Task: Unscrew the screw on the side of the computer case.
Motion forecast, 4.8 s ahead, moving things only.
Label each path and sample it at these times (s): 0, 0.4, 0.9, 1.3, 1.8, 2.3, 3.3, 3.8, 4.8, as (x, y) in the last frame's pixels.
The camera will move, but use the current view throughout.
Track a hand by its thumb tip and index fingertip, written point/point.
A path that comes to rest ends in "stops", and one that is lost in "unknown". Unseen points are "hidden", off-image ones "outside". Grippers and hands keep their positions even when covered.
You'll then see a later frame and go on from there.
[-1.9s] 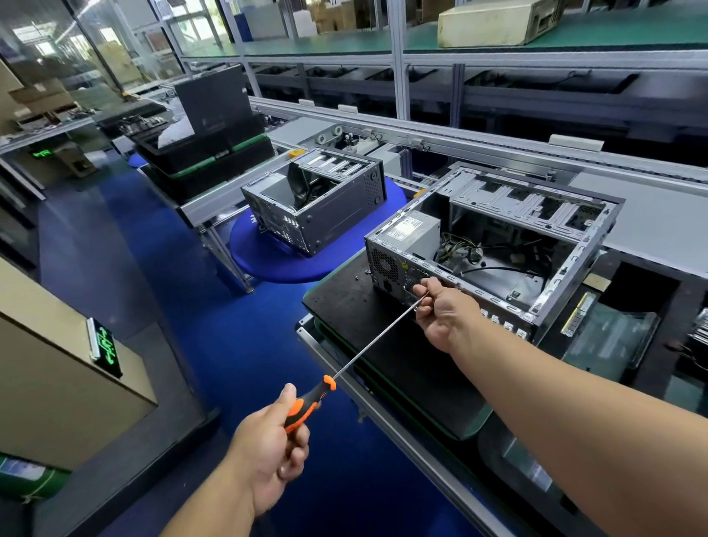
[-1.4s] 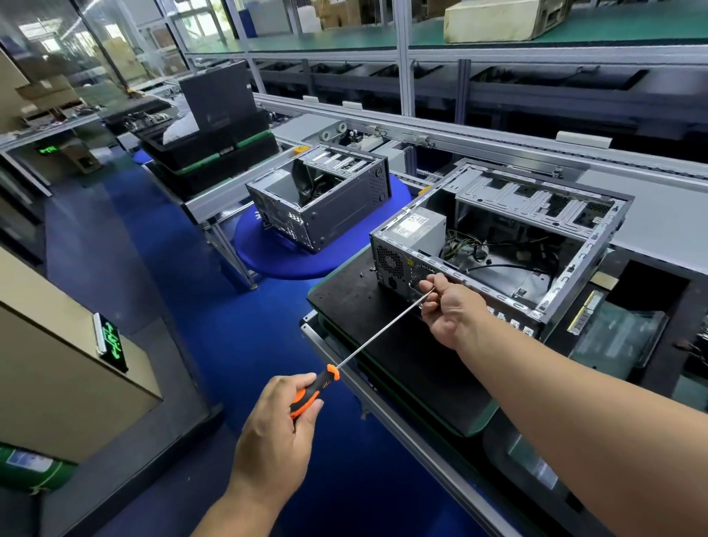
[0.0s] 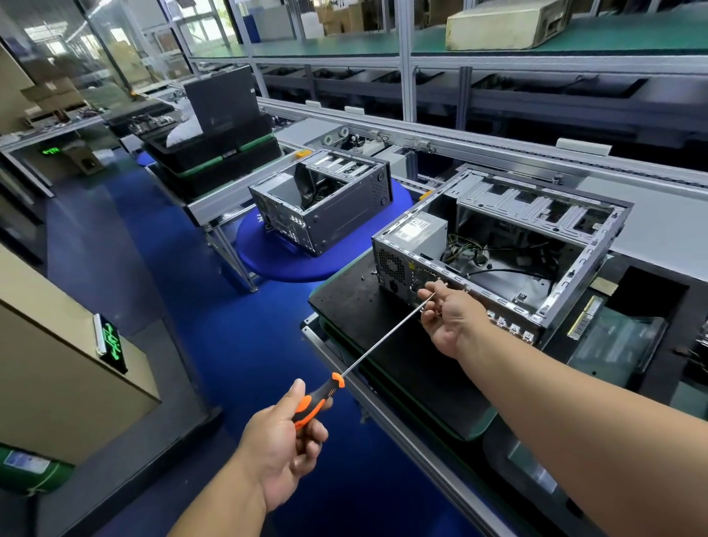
long screwdriver with orange and black handle: (348, 371) (347, 369) (347, 370) (347, 369) (346, 367) (346, 366) (348, 371) (350, 372) (336, 387)
left hand: (300, 382)/(331, 406) (314, 384)/(320, 399) (320, 408)/(312, 384) (318, 404)/(312, 386) (312, 388)/(315, 393) (322, 390)/(311, 370) (323, 401)/(322, 387) (316, 385)/(326, 395) (299, 403)/(313, 421)

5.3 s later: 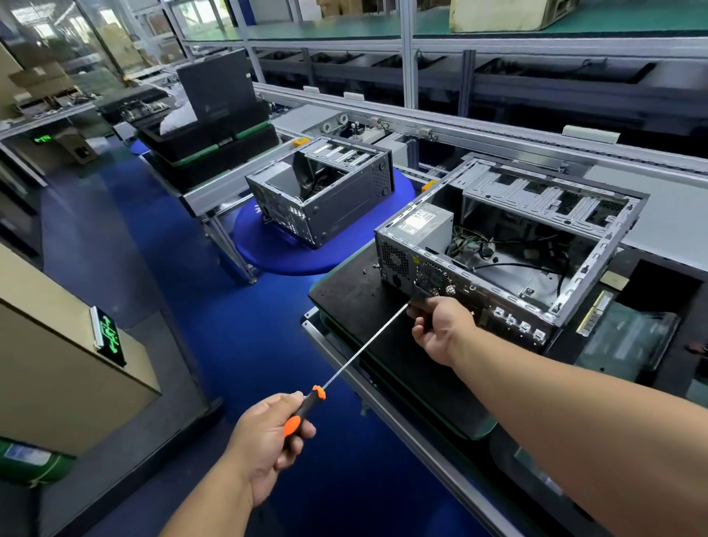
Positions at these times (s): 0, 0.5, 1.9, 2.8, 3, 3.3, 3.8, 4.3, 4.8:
long screwdriver with orange and black handle: (330, 381) (338, 377) (336, 369) (334, 362) stops
left hand: (298, 395)/(306, 405) (315, 408)/(320, 394) (310, 401)/(314, 383) (308, 395)/(314, 374) (307, 396)/(314, 375) (307, 396)/(312, 375) (307, 395)/(314, 375) (306, 393)/(312, 372) (300, 386)/(311, 373)
right hand: (420, 307)/(412, 303) (398, 300)/(401, 301) (404, 299)/(401, 298) stops

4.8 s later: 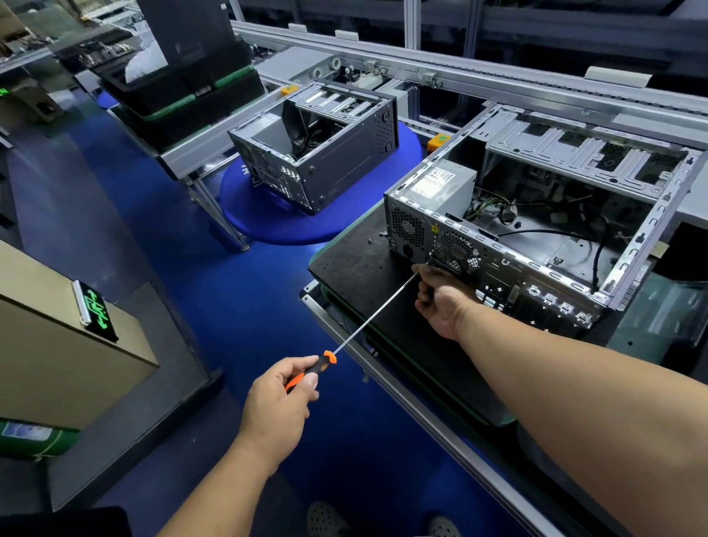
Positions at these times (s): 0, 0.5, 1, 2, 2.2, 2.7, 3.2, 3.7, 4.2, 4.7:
left hand: (306, 376)/(318, 362) (306, 368)/(314, 363) (298, 374)/(308, 366) (303, 384)/(305, 368) (295, 373)/(310, 377) (305, 388)/(304, 370) (300, 382)/(307, 377) (310, 385)/(305, 366) (301, 382)/(305, 370) (295, 369)/(309, 374)
right hand: (421, 272)/(412, 272) (419, 269)/(411, 274) (418, 267)/(411, 272) (408, 280)/(405, 279) stops

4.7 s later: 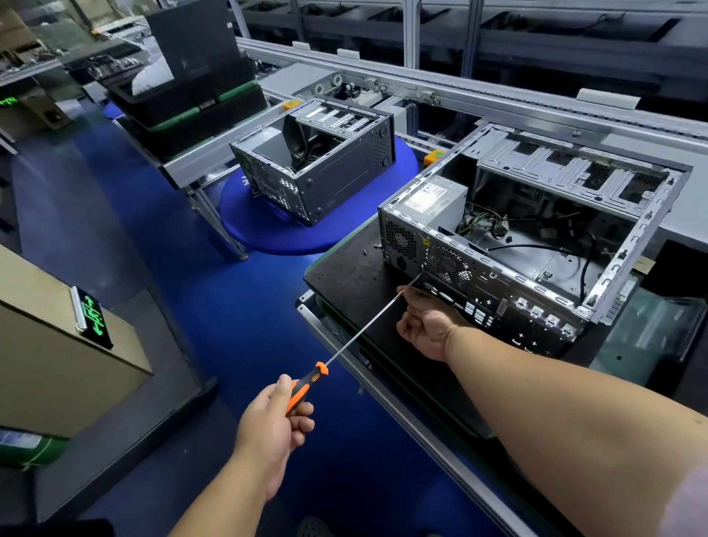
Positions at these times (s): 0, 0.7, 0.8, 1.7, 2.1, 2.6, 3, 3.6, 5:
left hand: (286, 378)/(301, 383) (283, 384)/(296, 384) (279, 381)/(299, 389) (284, 386)/(299, 398) (277, 382)/(313, 410) (295, 386)/(296, 393) (284, 373)/(296, 422) (294, 390)/(295, 389) (273, 371)/(296, 383)

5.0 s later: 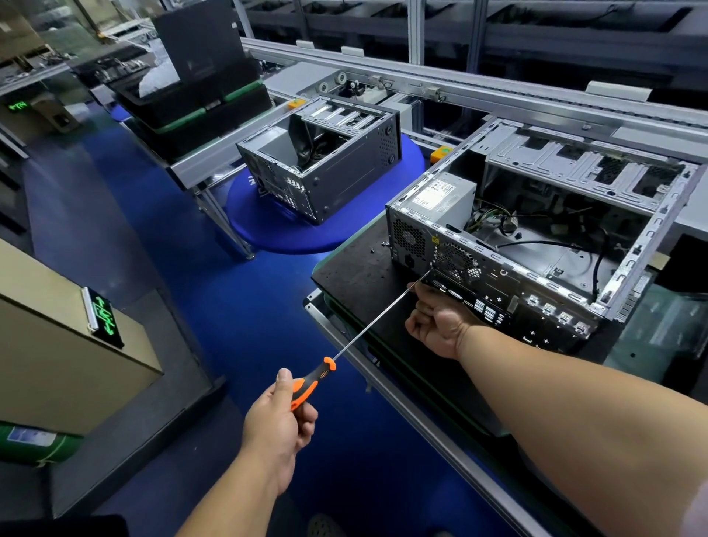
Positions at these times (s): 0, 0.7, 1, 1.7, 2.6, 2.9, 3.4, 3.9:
left hand: (283, 370)/(306, 382) (280, 368)/(301, 379) (279, 368)/(300, 379) (280, 365)/(300, 379) (285, 360)/(304, 374) (280, 362)/(306, 374) (295, 373)/(295, 367) (283, 362)/(304, 388)

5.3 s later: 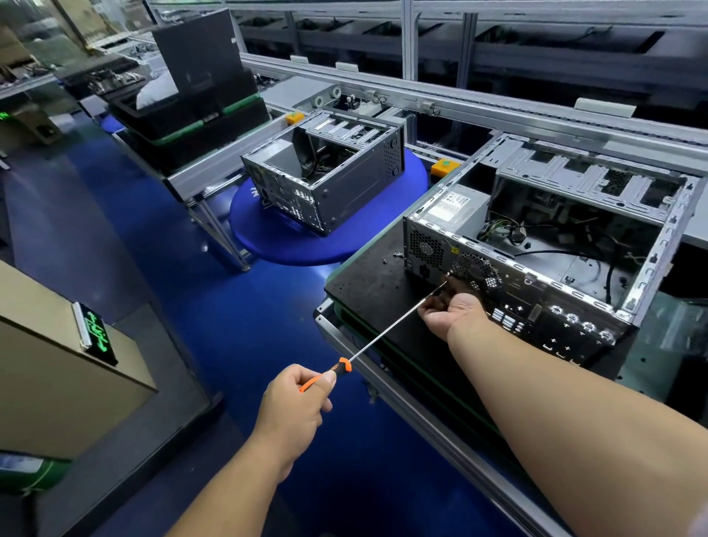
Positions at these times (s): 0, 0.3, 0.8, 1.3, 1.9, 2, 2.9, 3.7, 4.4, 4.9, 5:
long screwdriver with orange and black handle: (358, 353) (352, 359) (343, 361) (343, 361) (375, 381) (383, 386) (398, 399) (405, 400) (402, 395) stops
left hand: (326, 371)/(322, 387) (320, 374)/(320, 391) (312, 381)/(313, 397) (313, 381)/(315, 396) (346, 403)/(351, 417) (354, 411)/(359, 426) (374, 429)/(371, 434) (377, 425)/(379, 445) (382, 435)/(383, 425) (371, 419)/(370, 421) (371, 431)/(359, 415)
right hand: (439, 277)/(443, 281) (441, 284)/(443, 286) (442, 286)/(441, 287) (440, 280)/(446, 280) (472, 307)/(461, 308) (473, 319)/(464, 309) (481, 307)/(472, 308) stops

